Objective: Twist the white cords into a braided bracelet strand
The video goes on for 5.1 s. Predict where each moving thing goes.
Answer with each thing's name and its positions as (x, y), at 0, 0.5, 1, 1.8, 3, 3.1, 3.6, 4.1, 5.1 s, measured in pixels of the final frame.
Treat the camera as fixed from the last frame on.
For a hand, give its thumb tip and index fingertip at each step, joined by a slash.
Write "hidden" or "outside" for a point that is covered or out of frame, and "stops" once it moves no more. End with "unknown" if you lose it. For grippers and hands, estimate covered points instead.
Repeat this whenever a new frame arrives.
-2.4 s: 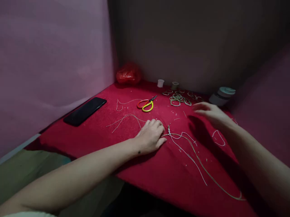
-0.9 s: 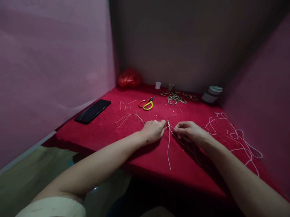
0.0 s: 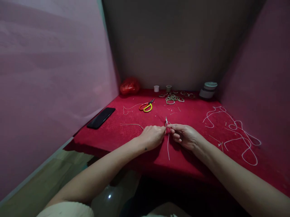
white cord braid: (167, 124) (169, 132) (170, 125) (167, 123) (167, 123) (167, 123) (167, 124) (169, 122) (168, 122)
left hand: (162, 134)/(163, 134) (175, 126)/(170, 131) (173, 123)/(171, 127) (140, 113)/(139, 115) (167, 121)/(166, 123) (167, 121)/(166, 123) (167, 119)/(167, 121) (169, 120)/(168, 121) (168, 124)/(169, 124)
right hand: (171, 128)/(169, 127) (166, 132)/(166, 132) (173, 121)/(171, 119) (169, 124)/(167, 121) (177, 130)/(174, 123) (178, 129)/(174, 123) (176, 132)/(174, 134) (174, 132)/(175, 133) (182, 127)/(180, 126)

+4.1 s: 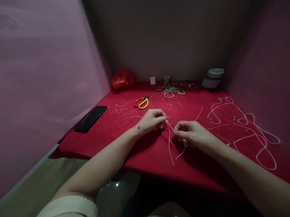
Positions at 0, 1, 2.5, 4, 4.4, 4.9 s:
left hand: (167, 119)/(166, 120) (166, 123)/(168, 124) (168, 123)/(169, 123) (163, 123)/(161, 124) (167, 125)/(164, 126) (164, 124)/(163, 124)
right hand: (174, 133)/(175, 135) (184, 129)/(182, 127) (172, 119)/(171, 115) (167, 125)/(166, 126) (172, 125)/(174, 125) (176, 126)/(180, 127)

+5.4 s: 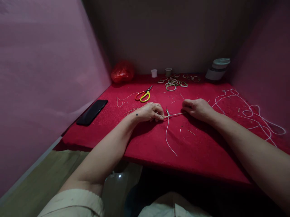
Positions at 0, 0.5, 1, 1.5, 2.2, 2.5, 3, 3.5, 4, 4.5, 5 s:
left hand: (164, 120)/(162, 120) (167, 117)/(166, 118) (166, 118)/(166, 117) (147, 102)/(151, 99) (177, 142)/(176, 146) (174, 110)/(173, 110) (168, 103)/(166, 101) (163, 106)/(163, 107) (164, 113)/(166, 114) (167, 113)/(168, 115) (168, 114)/(169, 115)
right hand: (183, 109)/(183, 109) (176, 113)/(171, 104) (168, 115)/(167, 108) (169, 113)/(168, 108) (169, 115)/(167, 109) (171, 118)/(169, 112) (169, 118)/(168, 111) (168, 116)/(170, 109) (168, 116)/(171, 110) (168, 116)/(170, 110) (167, 117)/(169, 110)

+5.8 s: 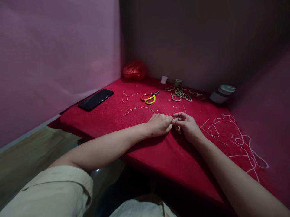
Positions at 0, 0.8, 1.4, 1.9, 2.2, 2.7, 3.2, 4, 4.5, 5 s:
left hand: (172, 124)/(170, 124) (149, 112)/(150, 113) (144, 110)/(144, 112) (142, 114)/(141, 117) (147, 105)/(145, 108) (157, 118)/(155, 118) (156, 123)/(155, 125) (164, 120)/(162, 122) (165, 119)/(163, 121) (162, 119)/(161, 120)
right hand: (172, 121)/(175, 116) (172, 123)/(173, 119) (171, 125)/(171, 121) (171, 128)/(168, 128) (169, 129)/(165, 130) (192, 120)/(189, 120) (195, 125)/(191, 125) (189, 125)/(187, 128) (179, 121)/(179, 123) (181, 123)/(182, 124)

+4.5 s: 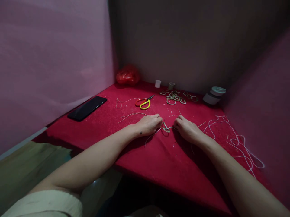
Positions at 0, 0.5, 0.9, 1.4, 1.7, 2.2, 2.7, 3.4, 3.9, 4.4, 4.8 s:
left hand: (161, 125)/(159, 127) (158, 125)/(157, 125) (152, 125)/(151, 127) (150, 127)/(146, 129) (150, 124)/(149, 125) (159, 128)/(158, 130) (160, 124)/(161, 126) (162, 130)/(161, 133) (157, 135)/(154, 136) (165, 129)/(164, 130) (165, 128)/(165, 130)
right hand: (175, 125)/(176, 128) (177, 127)/(178, 129) (184, 135)/(186, 138) (194, 139)/(195, 143) (184, 134)/(186, 136) (170, 130)/(170, 131) (171, 127)/(171, 129) (169, 128)/(167, 130) stops

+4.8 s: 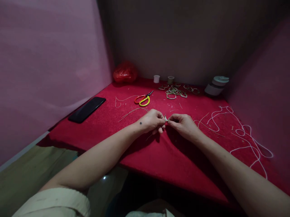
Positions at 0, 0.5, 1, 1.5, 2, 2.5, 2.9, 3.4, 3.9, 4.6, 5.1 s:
right hand: (169, 121)/(168, 125) (169, 122)/(168, 126) (169, 123)/(168, 126) (169, 122)/(169, 126) (170, 123)/(170, 123) (170, 122)/(168, 125) (176, 125)/(172, 123) (171, 124)/(169, 125) (169, 122)/(170, 126) (166, 123)/(170, 125) (166, 124)/(168, 125)

